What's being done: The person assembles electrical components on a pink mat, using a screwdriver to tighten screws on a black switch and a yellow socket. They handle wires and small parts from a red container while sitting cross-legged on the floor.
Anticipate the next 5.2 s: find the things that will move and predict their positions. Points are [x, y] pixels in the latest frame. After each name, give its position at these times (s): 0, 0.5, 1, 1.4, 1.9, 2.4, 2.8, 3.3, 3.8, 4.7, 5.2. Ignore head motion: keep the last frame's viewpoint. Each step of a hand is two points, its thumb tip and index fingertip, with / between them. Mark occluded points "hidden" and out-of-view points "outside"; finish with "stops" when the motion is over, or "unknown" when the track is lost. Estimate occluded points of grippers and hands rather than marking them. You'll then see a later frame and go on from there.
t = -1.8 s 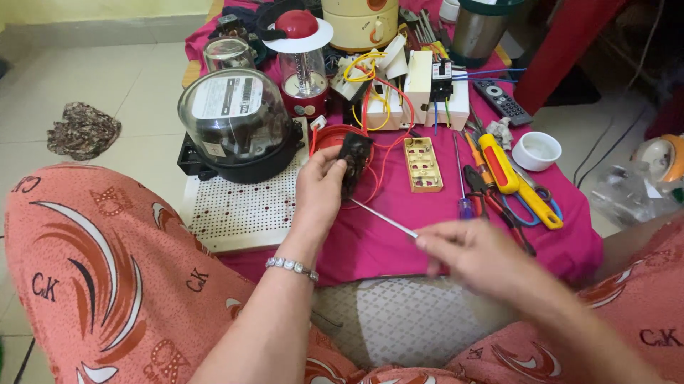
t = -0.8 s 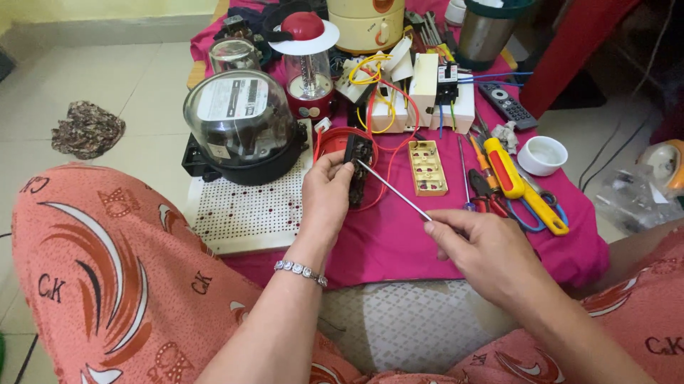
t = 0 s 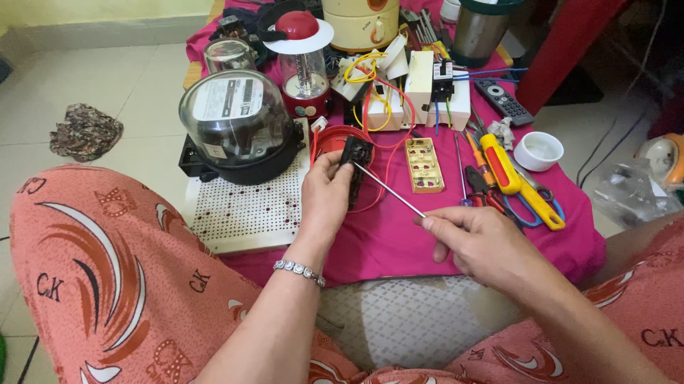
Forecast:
red-handled screwdriver: [422, 215] [426, 213] [424, 218] [426, 220] [432, 216] [430, 216] [432, 217] [427, 222] [424, 226] stops
left hand: [349, 168]/[349, 155] [354, 176]/[351, 158] [348, 178]/[355, 156] [346, 175]/[353, 151] [350, 176]/[355, 152] [351, 176]/[353, 154] [351, 175]/[353, 155] [349, 174]/[352, 155] [346, 179]/[353, 153] [347, 174]/[350, 152] [348, 182]/[347, 152]
right hand: [437, 225]/[422, 220] [442, 215]/[428, 226] [438, 219]/[427, 230] [444, 229]/[431, 223] [450, 218]/[436, 225] [449, 226]/[438, 228] [449, 229]/[440, 227] [436, 238]/[433, 228] [429, 242]/[436, 236] [442, 228]/[442, 253] [437, 231]/[420, 234]

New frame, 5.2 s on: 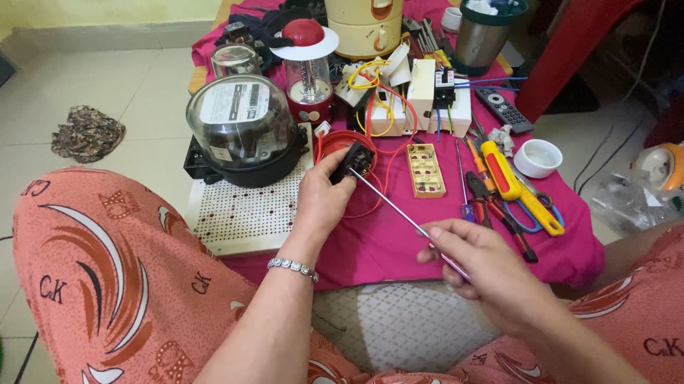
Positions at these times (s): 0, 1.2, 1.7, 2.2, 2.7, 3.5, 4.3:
red-handled screwdriver: [420, 229] [419, 225] [415, 216] [409, 220] [419, 222] [418, 219] [384, 222]
left hand: [349, 183]/[348, 153] [353, 177]/[348, 149] [343, 167]/[337, 145] [356, 175]/[342, 146] [355, 178]/[351, 150] [356, 177]/[350, 149] [326, 145]/[336, 147]
right hand: [437, 232]/[420, 235] [437, 224]/[424, 236] [428, 223]/[405, 222] [423, 235]/[410, 221] [427, 240]/[425, 226] [427, 230]/[409, 218] [405, 227]/[417, 199]

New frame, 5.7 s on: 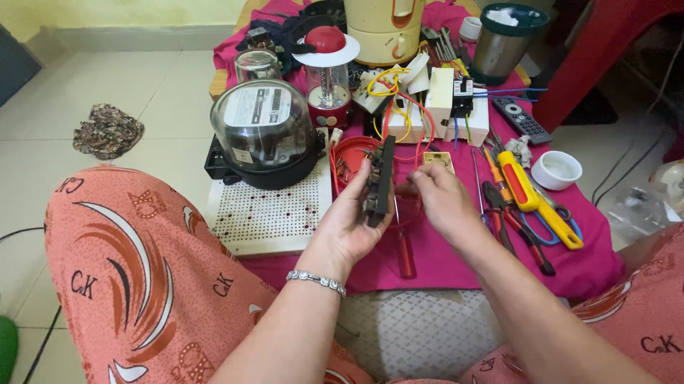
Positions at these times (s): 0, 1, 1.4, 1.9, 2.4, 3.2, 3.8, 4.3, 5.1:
black rectangular switch: [381, 181] [359, 177] [360, 172] [362, 170] [362, 174] [365, 181] [381, 164] [391, 171] [407, 172]
red wire with white connector: [404, 222] [390, 225] [392, 220] [392, 221] [389, 212] [398, 194] [395, 216] [385, 229] [322, 200]
long red wire: [421, 150] [408, 159] [409, 160] [410, 161] [410, 161] [414, 158] [419, 154] [423, 151] [425, 127]
left hand: [361, 161]/[375, 175] [364, 164]/[361, 170] [340, 152]/[358, 166] [335, 152]/[358, 163] [349, 155]/[356, 169] [352, 162]/[356, 176] [390, 177]/[374, 146] [379, 158]/[369, 153] [411, 176]/[406, 163]
right hand: [417, 177]/[410, 178] [411, 181]/[402, 169] [405, 179]/[395, 172] [401, 184]/[390, 179] [405, 189]/[399, 183] [418, 180]/[412, 176] [401, 190]/[402, 181] [397, 182]/[403, 170] [408, 176]/[406, 184]

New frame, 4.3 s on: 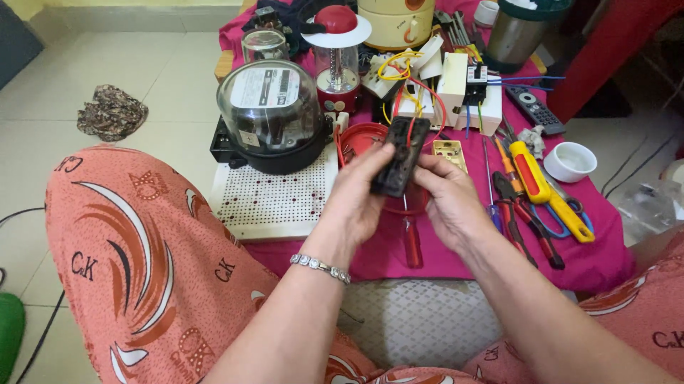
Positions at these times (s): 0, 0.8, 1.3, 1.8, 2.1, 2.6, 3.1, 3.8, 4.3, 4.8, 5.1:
black rectangular switch: [401, 157] [417, 158] [386, 169] [393, 176] [396, 178] [394, 176] [397, 174] [395, 174] [401, 171] [386, 163] [396, 169]
red wire with white connector: [401, 211] [340, 182] [304, 165] [296, 166] stops
long red wire: [435, 137] [438, 111] [428, 142] [429, 138] [427, 141] [427, 143] [429, 141] [428, 141] [433, 137] [427, 144] [429, 139]
left hand: [390, 142]/[377, 138] [422, 162]/[417, 148] [398, 165]/[390, 161] [411, 177]/[400, 173] [411, 178]/[402, 174] [413, 176]/[402, 172] [414, 176]/[405, 173] [410, 173]/[403, 171] [417, 176]/[407, 170] [398, 164]/[391, 161] [411, 171]/[403, 167]
right hand: [406, 168]/[412, 156] [418, 163]/[415, 171] [415, 191]/[413, 173] [436, 162]/[423, 142] [431, 169]/[422, 154] [430, 172]/[423, 163] [424, 175]/[423, 159] [429, 170]/[422, 160] [428, 164]/[429, 159] [422, 176]/[420, 182] [427, 166]/[423, 154]

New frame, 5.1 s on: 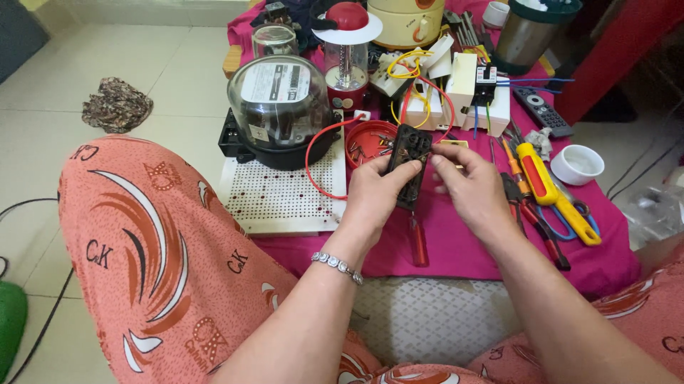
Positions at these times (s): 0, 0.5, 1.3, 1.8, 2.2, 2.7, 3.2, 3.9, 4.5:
black rectangular switch: [408, 165] [408, 163] [411, 167] [413, 166] [413, 168] [415, 165] [415, 164] [416, 173] [417, 177]
left hand: [424, 167]/[415, 164] [424, 163]/[413, 158] [422, 179]/[413, 173] [423, 185]/[416, 174] [425, 182]/[417, 171] [429, 184]/[420, 171] [428, 186]/[419, 173] [432, 179]/[423, 173] [431, 175]/[422, 173]
right hand: [439, 163]/[435, 151] [434, 159]/[431, 166] [431, 182]/[436, 187] [434, 177]/[436, 180] [435, 171]/[434, 174] [435, 167]/[432, 170] [438, 167]/[434, 176] [436, 165]/[436, 161] [439, 164]/[440, 164]

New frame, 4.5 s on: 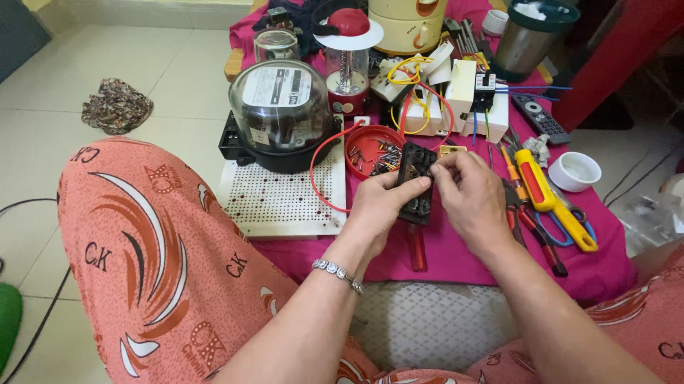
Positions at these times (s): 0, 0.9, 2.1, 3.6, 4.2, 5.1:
black rectangular switch: [416, 183] [419, 181] [406, 169] [446, 182] [448, 189] [445, 187]
red wire with white connector: [311, 171] [311, 173] [310, 173] [346, 171] stops
left hand: [430, 182]/[420, 180] [429, 184]/[421, 177] [416, 168]/[406, 158] [417, 188]/[418, 170] [430, 198]/[424, 188] [421, 199]/[417, 188]
right hand: [437, 171]/[438, 171] [441, 174]/[445, 174] [418, 174]/[417, 160] [455, 162]/[463, 140] [445, 170]/[452, 142] [436, 174]/[447, 144]

